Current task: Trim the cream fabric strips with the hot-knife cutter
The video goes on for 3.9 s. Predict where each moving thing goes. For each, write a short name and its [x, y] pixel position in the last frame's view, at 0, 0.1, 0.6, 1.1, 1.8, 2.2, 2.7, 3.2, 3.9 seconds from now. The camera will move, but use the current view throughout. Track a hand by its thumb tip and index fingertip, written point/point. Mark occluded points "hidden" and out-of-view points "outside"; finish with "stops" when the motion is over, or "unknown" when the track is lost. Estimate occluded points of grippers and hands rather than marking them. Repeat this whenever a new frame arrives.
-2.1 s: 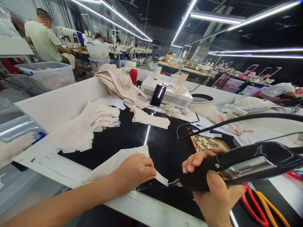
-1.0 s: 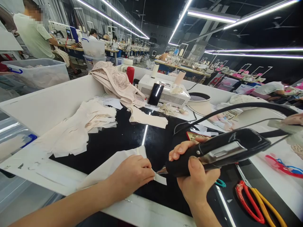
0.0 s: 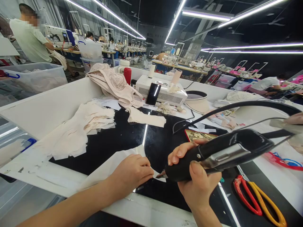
black hot-knife cutter: [219, 155] [215, 155] [231, 160] [223, 156] [210, 142] [202, 137] [190, 135] [196, 135] [194, 140]
cream fabric strip: [119, 164] [119, 164] [119, 164] [120, 163] [137, 187] [135, 181] [133, 182] stops
left hand: [154, 173]/[152, 178] [154, 174]/[152, 177] [152, 174]/[151, 178] [149, 168]/[151, 171] [145, 169]/[148, 168] [148, 176]/[151, 163] [146, 178]/[150, 164] [145, 178]/[147, 166] [147, 175]/[147, 166]
right hand: [191, 157]/[196, 142] [188, 157]/[193, 143] [201, 160]/[206, 146] [194, 156]/[202, 144] [187, 141]/[196, 134] [181, 138]/[187, 135] [172, 137]/[178, 132] [174, 137]/[182, 134] [171, 142]/[178, 136]

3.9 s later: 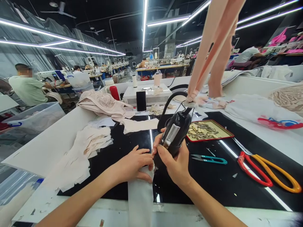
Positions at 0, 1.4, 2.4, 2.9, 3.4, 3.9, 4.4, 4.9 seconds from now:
black hot-knife cutter: [174, 136] [178, 137] [187, 135] [194, 144] [171, 131] [159, 125] [158, 126] [162, 129]
cream fabric strip: [141, 195] [141, 199] [131, 197] [132, 198] [135, 197] [139, 196] [138, 196] [137, 197]
left hand: [153, 182]/[151, 173] [149, 176]/[148, 170] [142, 163]/[150, 163] [141, 167]/[147, 168] [141, 169]/[148, 168] [142, 170]/[148, 168] [142, 170]/[148, 168] [140, 170]/[147, 170]
right hand: [155, 143]/[162, 136] [160, 145]/[167, 134] [168, 144]/[174, 132] [173, 151]/[177, 139] [156, 136]/[163, 126] [145, 131]/[152, 123] [144, 132]/[151, 124] [147, 134]/[154, 126]

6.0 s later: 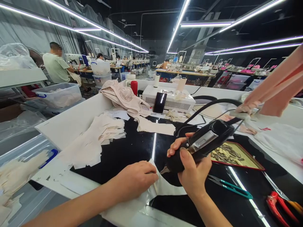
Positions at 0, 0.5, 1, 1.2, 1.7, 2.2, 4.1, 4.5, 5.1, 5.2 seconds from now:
black hot-knife cutter: [200, 144] [205, 148] [221, 151] [235, 159] [251, 173] [238, 162] [247, 139] stops
cream fabric strip: [137, 202] [138, 203] [136, 203] [141, 190] [137, 181] [138, 181] [160, 179] [149, 158] [156, 127] [156, 127]
left hand: [151, 178]/[157, 181] [152, 178]/[157, 181] [150, 178]/[157, 181] [157, 184]/[164, 188] [164, 196]/[171, 190] [162, 194]/[172, 191] [164, 177]/[160, 174] [157, 135]/[158, 134] [147, 116]/[146, 116] [147, 116]/[145, 116]
right hand: [179, 144]/[187, 137] [181, 147]/[190, 139] [193, 150]/[202, 141] [206, 157]/[216, 147] [212, 168]/[222, 158] [206, 162]/[215, 151] unknown

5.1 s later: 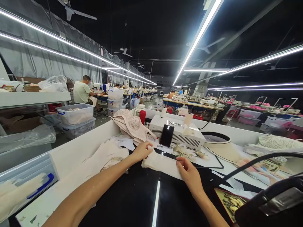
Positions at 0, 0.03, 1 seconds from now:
left hand: [154, 149]/[152, 147] [154, 149]/[152, 147] [116, 149]/[113, 147]
right hand: [177, 162]/[176, 161] [177, 162]/[176, 161] [166, 175]/[163, 172]

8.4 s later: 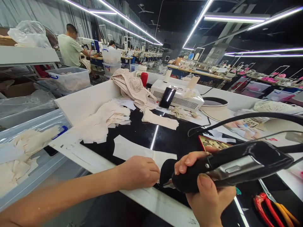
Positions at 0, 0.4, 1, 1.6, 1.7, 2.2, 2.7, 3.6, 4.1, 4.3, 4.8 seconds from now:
black hot-knife cutter: [232, 167] [226, 164] [224, 163] [222, 163] [222, 162] [218, 162] [218, 161] [219, 161] stops
left hand: [158, 178]/[154, 181] [159, 178]/[155, 181] [160, 175]/[155, 174] [154, 172]/[158, 178] [154, 174]/[158, 179] [154, 177]/[155, 180] stops
right hand: [198, 168]/[207, 150] [192, 164]/[202, 149] [189, 165]/[202, 149] [189, 162]/[202, 148] [189, 163]/[202, 149] [188, 160]/[201, 147] stops

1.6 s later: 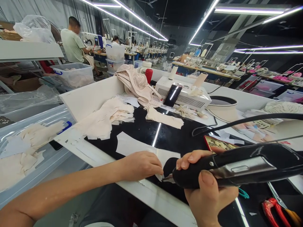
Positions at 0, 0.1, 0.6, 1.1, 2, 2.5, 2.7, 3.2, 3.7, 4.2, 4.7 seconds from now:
black hot-knife cutter: [239, 167] [239, 166] [234, 166] [234, 165] [235, 164] [235, 165] [235, 166] [237, 166] [244, 166] [234, 163] [231, 162]
left hand: [158, 170]/[162, 177] [157, 172]/[162, 178] stops
right hand: [199, 164]/[213, 150] [199, 164]/[213, 150] [198, 162]/[212, 148] [197, 161]/[211, 148] [197, 161]/[211, 148] [196, 162]/[211, 148] [197, 161]/[210, 149] [198, 161]/[212, 149] [206, 159]/[218, 148] [199, 159]/[210, 147] [197, 157]/[208, 147]

